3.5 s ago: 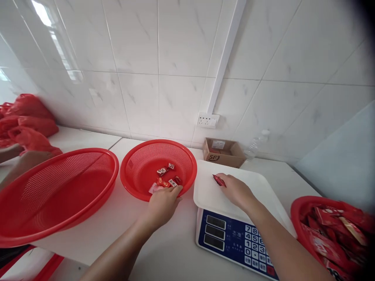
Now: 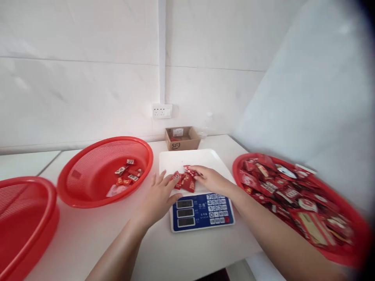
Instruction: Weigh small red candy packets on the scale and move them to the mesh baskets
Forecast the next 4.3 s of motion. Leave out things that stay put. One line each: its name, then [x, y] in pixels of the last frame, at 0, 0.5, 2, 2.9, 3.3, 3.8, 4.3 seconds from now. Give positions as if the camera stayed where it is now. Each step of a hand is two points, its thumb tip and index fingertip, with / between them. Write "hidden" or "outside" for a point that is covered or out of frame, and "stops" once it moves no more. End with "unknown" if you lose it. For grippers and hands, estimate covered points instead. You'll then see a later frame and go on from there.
red candy packet with white lettering: hidden [270, 188] [213, 175] [202, 185] stops
left hand: [180, 193]/[180, 177] [180, 184]/[176, 176] [183, 197]/[183, 182] [174, 186]/[174, 174] [172, 185]/[173, 174] [170, 184]/[171, 173] [169, 182]/[169, 172]
right hand: [196, 175]/[186, 167] [269, 190]/[267, 177] [212, 179]/[213, 173] [183, 149]/[181, 150] [183, 159]/[181, 154] [191, 163]/[187, 164] [204, 178]/[200, 170]

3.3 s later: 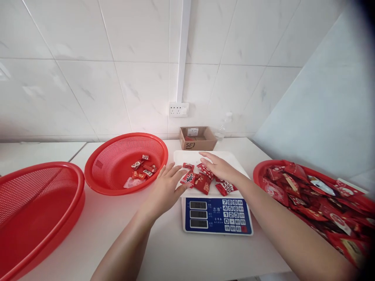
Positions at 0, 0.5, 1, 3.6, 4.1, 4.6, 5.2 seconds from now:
small round red mesh basket: [127, 163] [127, 163] [127, 163] [117, 157] [134, 161] [140, 158] [140, 158]
left hand: [188, 184]/[189, 173] [186, 183]/[186, 172] [185, 181]/[185, 171] [83, 185]/[101, 179] [130, 185]/[133, 178] [181, 184]/[183, 173] [170, 164]/[173, 161]
right hand: [200, 159]/[197, 154] [208, 164]/[203, 164] [223, 181]/[217, 172] [261, 206]/[256, 195] unknown

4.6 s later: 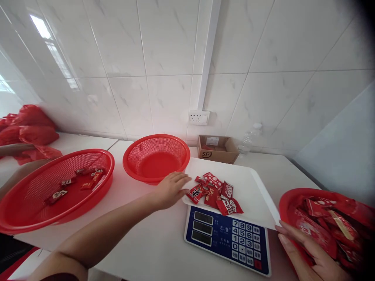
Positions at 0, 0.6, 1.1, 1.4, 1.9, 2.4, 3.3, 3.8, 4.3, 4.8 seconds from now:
red candy packet with white dots: [212, 180] [212, 180] [212, 180] [212, 180] [212, 179] [209, 180] [218, 173] [197, 167] hidden hidden
red candy packet with white lettering: [229, 205] [229, 205] [227, 206] [229, 205] [229, 198] [214, 189] [217, 186] [201, 170] hidden hidden
left hand: [188, 190]/[191, 179] [180, 168]/[184, 166] [194, 177]/[201, 177] [195, 174]/[196, 170] [195, 180]/[202, 177] [197, 188]/[210, 177] [215, 169]/[219, 171] [198, 163]/[195, 162] [169, 178]/[167, 172] unknown
right hand: [279, 239]/[276, 227] [275, 233]/[272, 225] [226, 207]/[219, 195] [225, 205]/[222, 198] [224, 198]/[224, 184] [209, 184]/[206, 179] [223, 162]/[219, 160] [205, 172]/[207, 160] [246, 200]/[248, 184] [322, 264]/[315, 233]

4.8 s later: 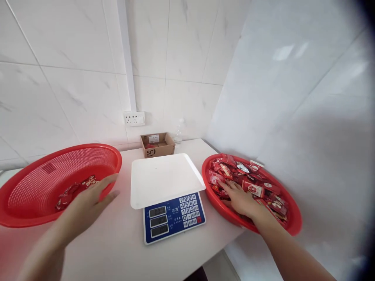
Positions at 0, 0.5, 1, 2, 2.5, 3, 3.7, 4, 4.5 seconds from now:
small red polka-dot candy packet: hidden [229, 182] [198, 162] [147, 187] stops
dark red candy packet with white lettering: hidden [246, 202] [214, 185] [160, 189] stops
red candy packet with white cartoon figure: hidden hidden hidden hidden hidden hidden [238, 188] [237, 177] [240, 177]
right hand: [224, 197]/[219, 182] [237, 182]/[227, 179] [204, 166]/[198, 161] [202, 175]/[198, 168] [225, 195]/[221, 176] unknown

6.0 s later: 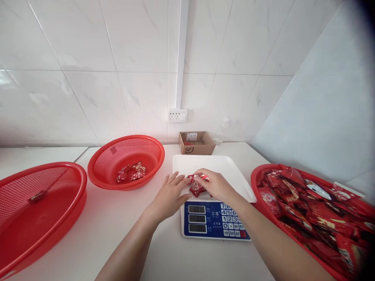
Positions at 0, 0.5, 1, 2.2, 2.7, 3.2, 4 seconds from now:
long red and yellow candy packet: hidden hidden hidden [236, 170] [196, 173] stops
left hand: [189, 195]/[193, 180] [191, 195]/[190, 177] [164, 172]/[162, 158] [175, 175]/[172, 163] [170, 174]/[168, 161] [177, 178]/[174, 163] [205, 177]/[199, 167]
right hand: [196, 176]/[194, 176] [205, 162]/[202, 154] [276, 199]/[274, 191] [244, 173]/[237, 164] [248, 181]/[242, 172] [264, 206]/[261, 197] [262, 208]/[258, 200]

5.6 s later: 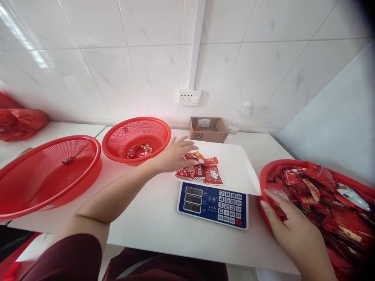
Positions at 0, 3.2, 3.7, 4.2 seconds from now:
left hand: [197, 163]/[198, 152] [189, 171]/[193, 165] [184, 168]/[184, 171] [186, 166]/[185, 172]

